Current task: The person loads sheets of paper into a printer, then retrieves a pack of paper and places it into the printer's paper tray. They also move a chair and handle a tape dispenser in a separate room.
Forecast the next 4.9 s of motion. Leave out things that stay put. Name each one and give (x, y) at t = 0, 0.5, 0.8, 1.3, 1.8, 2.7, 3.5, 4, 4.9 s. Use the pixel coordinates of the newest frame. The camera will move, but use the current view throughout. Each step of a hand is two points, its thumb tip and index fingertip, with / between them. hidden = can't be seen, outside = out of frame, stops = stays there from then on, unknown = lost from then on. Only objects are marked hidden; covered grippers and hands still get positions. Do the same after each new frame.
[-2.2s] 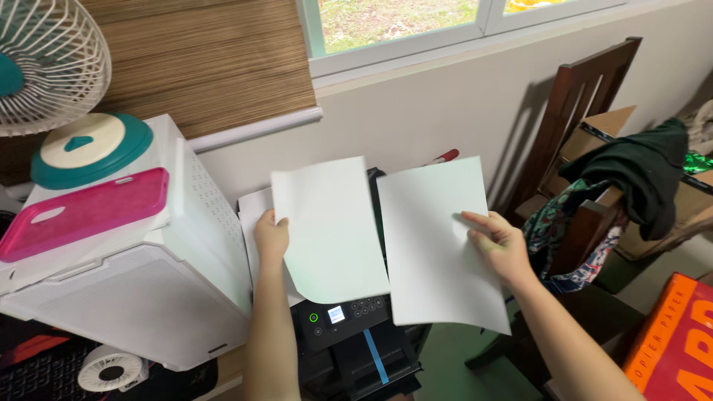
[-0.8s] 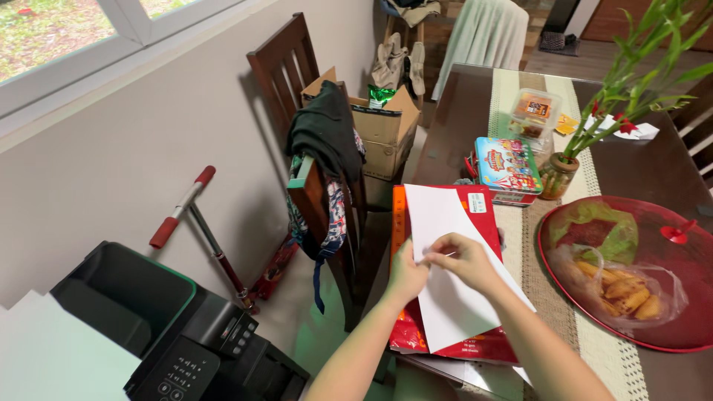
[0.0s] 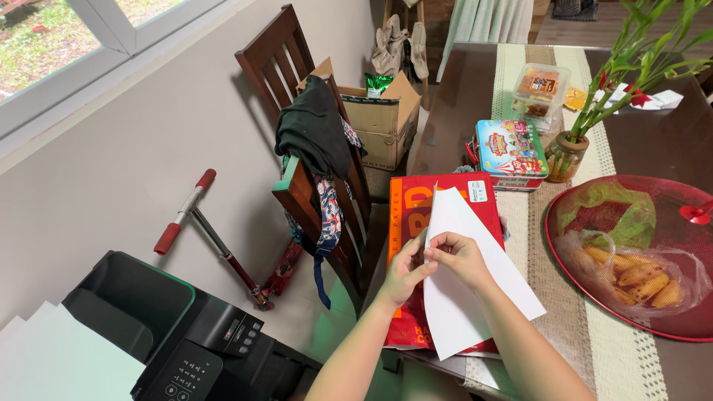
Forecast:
few white paper sheets: (474, 278) (481, 278) (479, 272) (439, 276) (439, 276) (439, 276) (461, 268) (459, 270) (162, 354)
white paper sheet: hidden (410, 240) (407, 228) (249, 281) outside outside stops
left hand: (434, 265)/(431, 229) (415, 254)/(387, 221) (418, 274)/(397, 229) (242, 318)/(225, 284) outside (398, 259)/(389, 247) (408, 250)/(409, 234) (403, 246)/(403, 226) (230, 316)/(222, 305)
right hand: (428, 251)/(430, 248) (435, 247)/(433, 252) (437, 249)/(433, 248) (334, 278)/(312, 257) (209, 353)/(184, 336) (422, 251)/(418, 239) (414, 241)/(414, 241) (422, 236)/(421, 242) (293, 256)/(296, 218)

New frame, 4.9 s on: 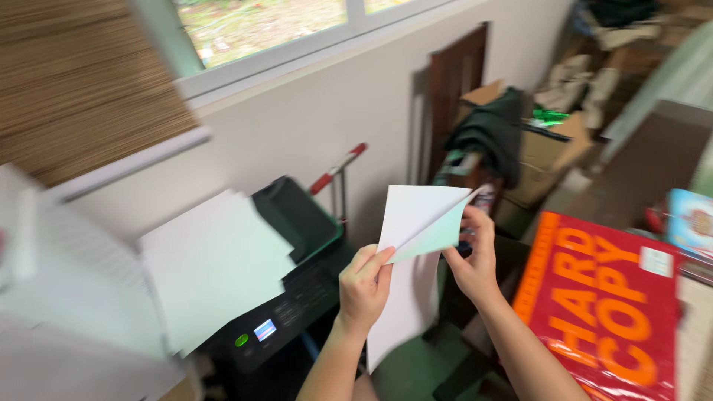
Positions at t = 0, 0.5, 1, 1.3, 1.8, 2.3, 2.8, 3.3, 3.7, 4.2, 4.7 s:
stack of white paper: (212, 265) (212, 265) (212, 265) (266, 230) (264, 235) (262, 227) (260, 223) (280, 225) (259, 179) (243, 170) (240, 175)
few white paper sheets: (414, 251) (302, 252) (257, 233) hidden hidden hidden hidden hidden hidden hidden hidden
left hand: (388, 259)/(390, 247) (284, 254)/(276, 255) (260, 245)/(221, 229) (266, 249)/(234, 238) (286, 256)/(256, 238) (304, 281)/(294, 254) (273, 255)/(274, 257) (297, 268)/(289, 248) (259, 205)/(245, 185) (242, 197)/(238, 188) (243, 201)/(243, 188)
right hand: (442, 240)/(463, 210) (360, 235)/(366, 213) (304, 224)/(308, 202) (307, 217)/(321, 200) (303, 227)/(312, 223) (318, 208)/(321, 198) (314, 211)/(321, 221) (324, 214)/(324, 211) (316, 185)/(312, 177) (299, 186)/(298, 175) (294, 180)/(292, 166)

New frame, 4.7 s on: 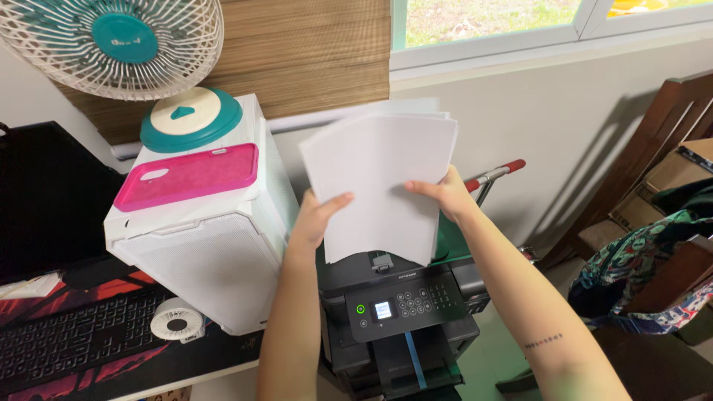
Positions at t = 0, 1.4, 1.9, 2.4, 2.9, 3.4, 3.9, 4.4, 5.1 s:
stack of white paper: (379, 182) (397, 178) (404, 168) (423, 194) (645, 223) outside outside outside outside
left hand: (352, 195)/(352, 179) (362, 202)/(357, 180) (368, 221)/(368, 209) (384, 235)/(389, 218) (562, 247)/(571, 234) (693, 331)/outside outside outside (678, 296)/(694, 287)
right hand: (408, 184)/(408, 167) (419, 186)/(420, 172) (420, 202)/(421, 190) (447, 211)/(447, 195) (663, 260)/(668, 251) outside outside outside outside

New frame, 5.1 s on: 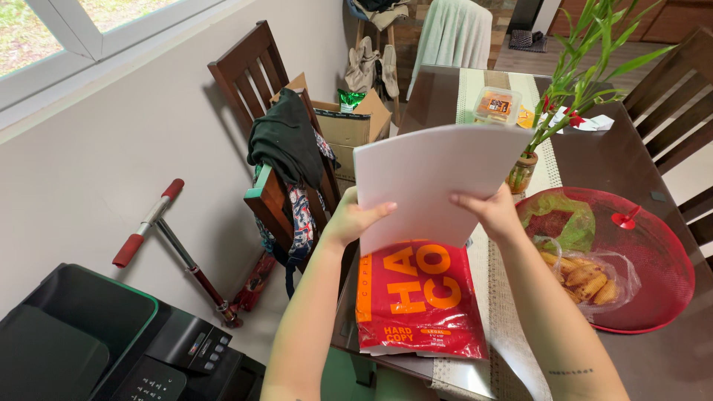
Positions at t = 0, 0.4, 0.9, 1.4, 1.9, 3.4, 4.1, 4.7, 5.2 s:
stack of white paper: (432, 187) (426, 207) (421, 203) (424, 199) (490, 160) (515, 376) (514, 338) (507, 364) (520, 382)
red and orange copier paper pack: (416, 284) (416, 284) (416, 284) (416, 284) (420, 261) (418, 232) (423, 229) (414, 232) (418, 237)
left hand: (389, 209)/(392, 197) (385, 217)/(390, 211) (380, 212)/(388, 208) (387, 233)/(391, 231) (406, 348)/(421, 294) (440, 262)/(437, 260) (404, 286)/(417, 264) (420, 287)/(428, 261) (410, 296)/(433, 264)
right hand: (455, 202)/(458, 187) (466, 175)/(527, 122) (457, 208)/(457, 185) (452, 223)/(451, 214) (506, 208)/(504, 202) (544, 349)/(538, 352) (553, 337)/(541, 336) (514, 313)/(512, 291) (504, 317)/(486, 312)

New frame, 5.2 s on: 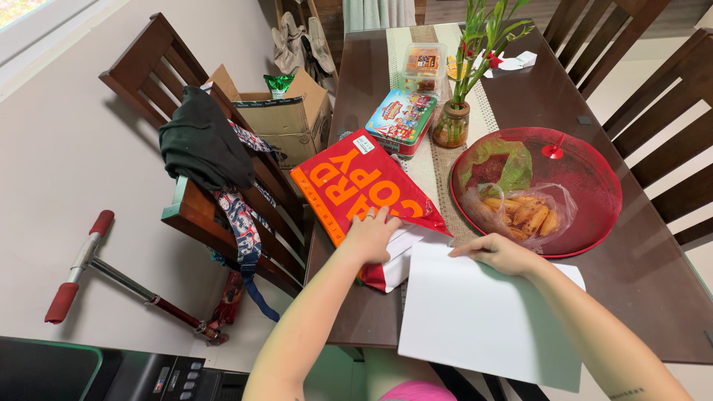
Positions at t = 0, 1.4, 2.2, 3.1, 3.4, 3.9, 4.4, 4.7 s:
stack of white paper: (490, 312) (473, 301) (481, 295) (486, 285) (486, 291) (483, 292) (477, 296) (477, 295)
red and orange copier paper pack: (365, 198) (372, 190) (375, 190) stops
left hand: (380, 255)/(398, 220) (373, 258)/(376, 247) (370, 261)/(381, 245) (369, 258)/(385, 241) (371, 260)/(387, 245) (383, 254)/(385, 244) (385, 256)/(387, 246) (384, 259)/(384, 250)
right hand: (470, 258)/(454, 256) (477, 233)/(461, 225) (403, 330)/(400, 294) (408, 301)/(396, 284) (417, 278)/(408, 264) (389, 274)/(385, 266) (386, 269)/(386, 261) (383, 275)/(383, 267)

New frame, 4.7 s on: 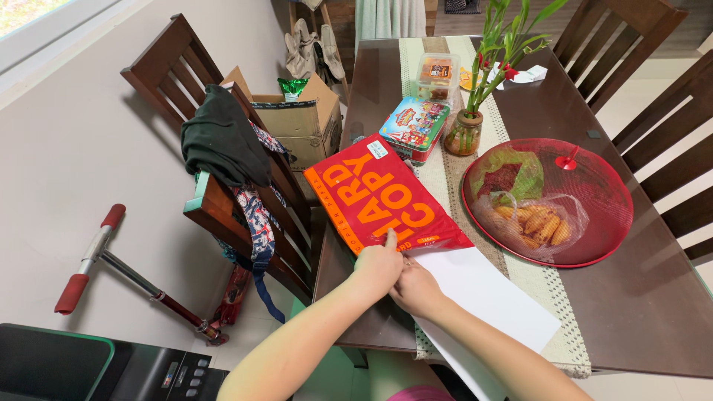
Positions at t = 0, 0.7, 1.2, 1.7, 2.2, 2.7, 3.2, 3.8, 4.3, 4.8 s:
stack of white paper: (481, 306) (476, 307) (461, 307) (463, 315) (444, 303) (451, 299) (448, 305) (437, 270) hidden hidden
left hand: (388, 270)/(388, 260) (387, 270)/(387, 258) (386, 268)/(384, 260) (381, 266)/(376, 255) (379, 267)/(377, 256) (392, 266)/(390, 254) (408, 248)/(416, 236) (417, 248)/(423, 237) (420, 269)/(437, 248) (344, 238)/(329, 227)
right hand: (387, 285)/(387, 277) (383, 281)/(376, 265) (478, 253)/(486, 246) (478, 260)/(483, 257) (464, 243)/(462, 248) (517, 261)/(484, 264) (480, 322)/(471, 325) (443, 275)/(441, 279) (422, 240)/(409, 236) (433, 205)/(438, 197)

